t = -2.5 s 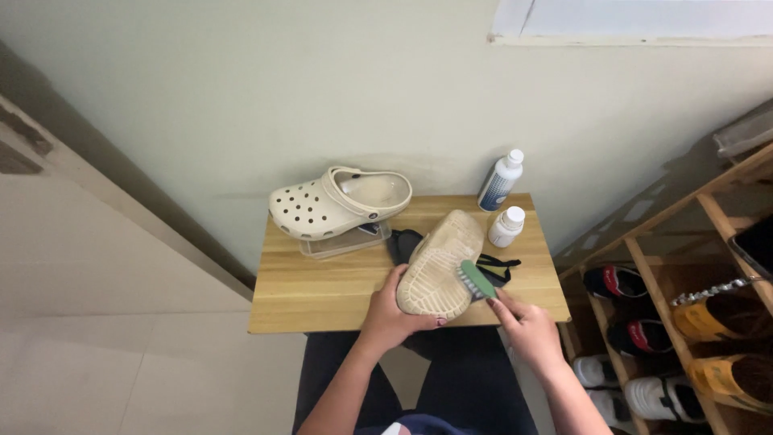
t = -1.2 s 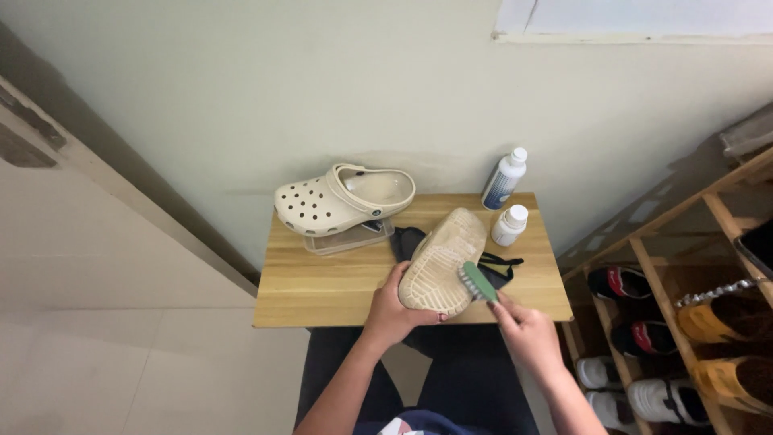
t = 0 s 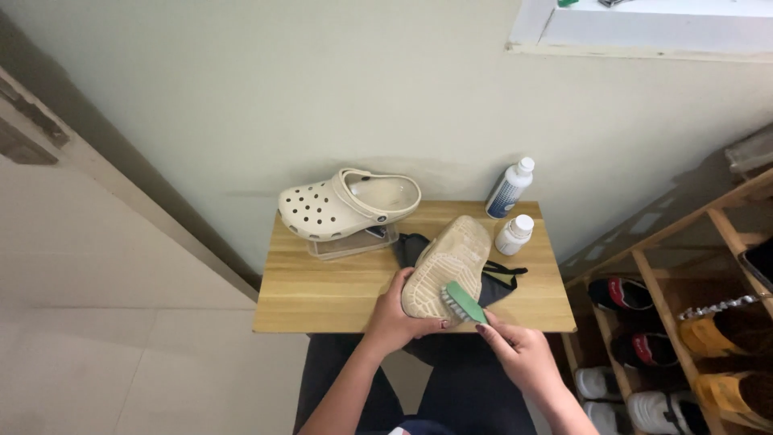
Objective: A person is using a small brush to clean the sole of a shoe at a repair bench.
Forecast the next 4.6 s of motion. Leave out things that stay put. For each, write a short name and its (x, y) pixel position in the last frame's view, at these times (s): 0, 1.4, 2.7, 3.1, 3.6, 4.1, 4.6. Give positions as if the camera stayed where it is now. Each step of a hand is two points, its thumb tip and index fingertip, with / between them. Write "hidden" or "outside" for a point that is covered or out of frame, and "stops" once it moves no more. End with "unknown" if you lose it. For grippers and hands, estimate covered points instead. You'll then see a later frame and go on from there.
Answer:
green scrub brush: (469, 308) (483, 301) (475, 306) (470, 310) (478, 304) (487, 294) (475, 306)
right hand: (481, 331)/(480, 320) (495, 319)/(494, 324) (482, 329)/(482, 332) (481, 331)/(484, 338) (486, 322)/(488, 324) (492, 309)/(492, 306) (487, 324)/(484, 319)

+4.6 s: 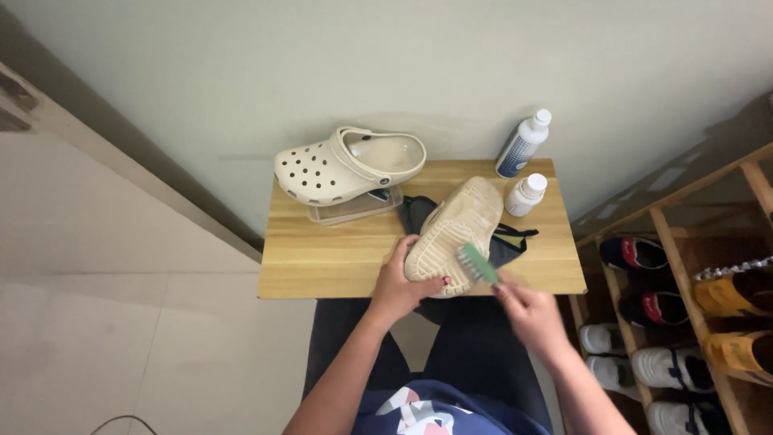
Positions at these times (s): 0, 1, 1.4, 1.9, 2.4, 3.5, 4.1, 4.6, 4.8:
green scrub brush: (482, 268) (495, 259) (472, 283) (495, 265) (490, 263) (474, 277) (476, 273) (497, 257) (488, 264)
right hand: (494, 286)/(491, 281) (501, 278)/(504, 270) (487, 308)/(485, 296) (503, 290)/(506, 273) (502, 288)/(501, 277) (489, 303)/(489, 297) (489, 298)/(490, 282) (506, 279)/(509, 264) (502, 289)/(500, 284)

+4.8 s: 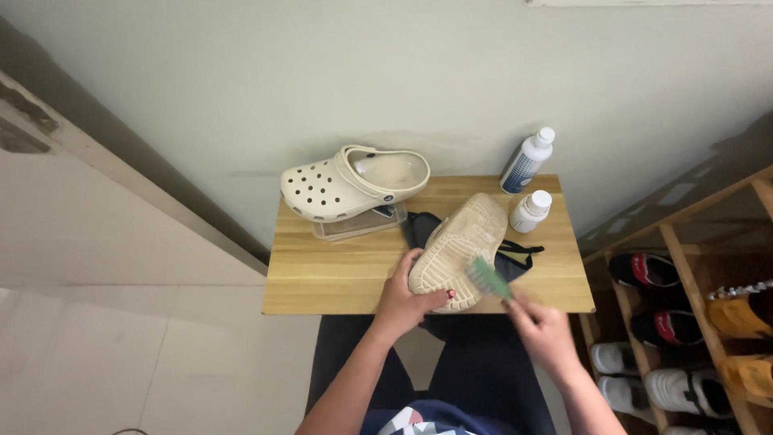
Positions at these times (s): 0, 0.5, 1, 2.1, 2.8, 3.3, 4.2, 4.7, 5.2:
green scrub brush: (493, 282) (481, 293) (494, 284) (491, 287) (488, 290) (487, 288) (487, 290) (484, 294) (502, 277)
right hand: (507, 307)/(505, 301) (496, 319)/(494, 302) (507, 311)/(509, 297) (503, 313)/(504, 297) (502, 314)/(502, 299) (501, 315)/(500, 300) (500, 316)/(499, 303) (497, 321)/(498, 300) (510, 302)/(513, 284)

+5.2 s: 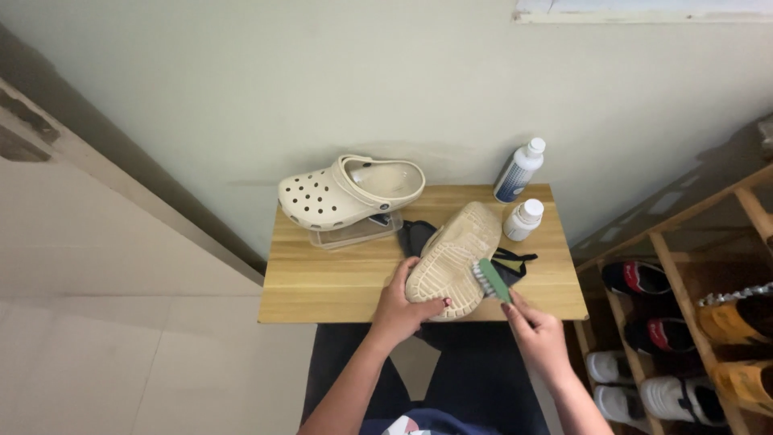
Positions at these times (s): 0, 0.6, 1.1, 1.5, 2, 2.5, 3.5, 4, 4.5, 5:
green scrub brush: (496, 284) (499, 279) (486, 284) (492, 284) (496, 278) (483, 285) (489, 283) (496, 277) (486, 303) (506, 283)
right hand: (505, 309)/(508, 292) (508, 302)/(510, 287) (500, 308)/(499, 293) (502, 307)/(505, 293) (507, 302)/(508, 286) (498, 312)/(498, 291) (497, 303)/(497, 292) (504, 297)/(505, 287) (497, 329)/(498, 310) (514, 305)/(519, 289)

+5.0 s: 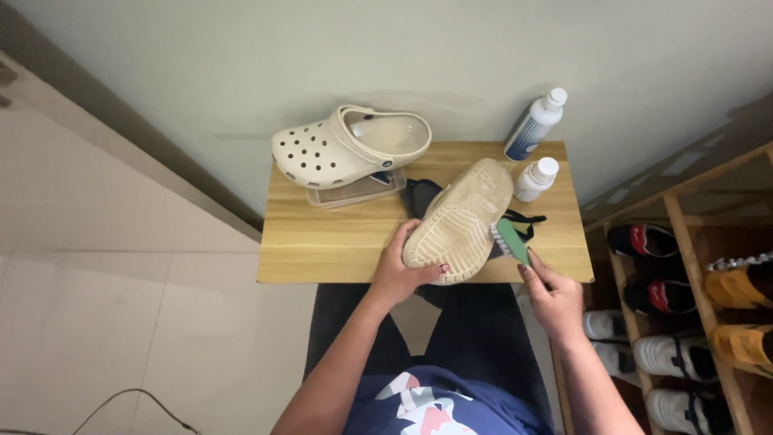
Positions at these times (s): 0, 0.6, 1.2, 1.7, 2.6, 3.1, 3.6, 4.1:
green scrub brush: (513, 245) (377, 188) (378, 180) (382, 182) (452, 213) (483, 254) (489, 237) (483, 264)
left hand: (442, 271)/(422, 222) (437, 285)/(420, 238) (436, 283)/(421, 236) (438, 279)/(418, 233) (442, 285)/(420, 226) (460, 292)/(428, 228) (465, 291)/(432, 221) (458, 285)/(426, 222)
right hand: (521, 268)/(526, 252) (386, 192)/(399, 196) (395, 182)/(398, 187) (399, 186)/(404, 193) (475, 227)/(470, 212) (496, 279)/(499, 272) (501, 260)/(500, 250) (497, 291)/(498, 279)

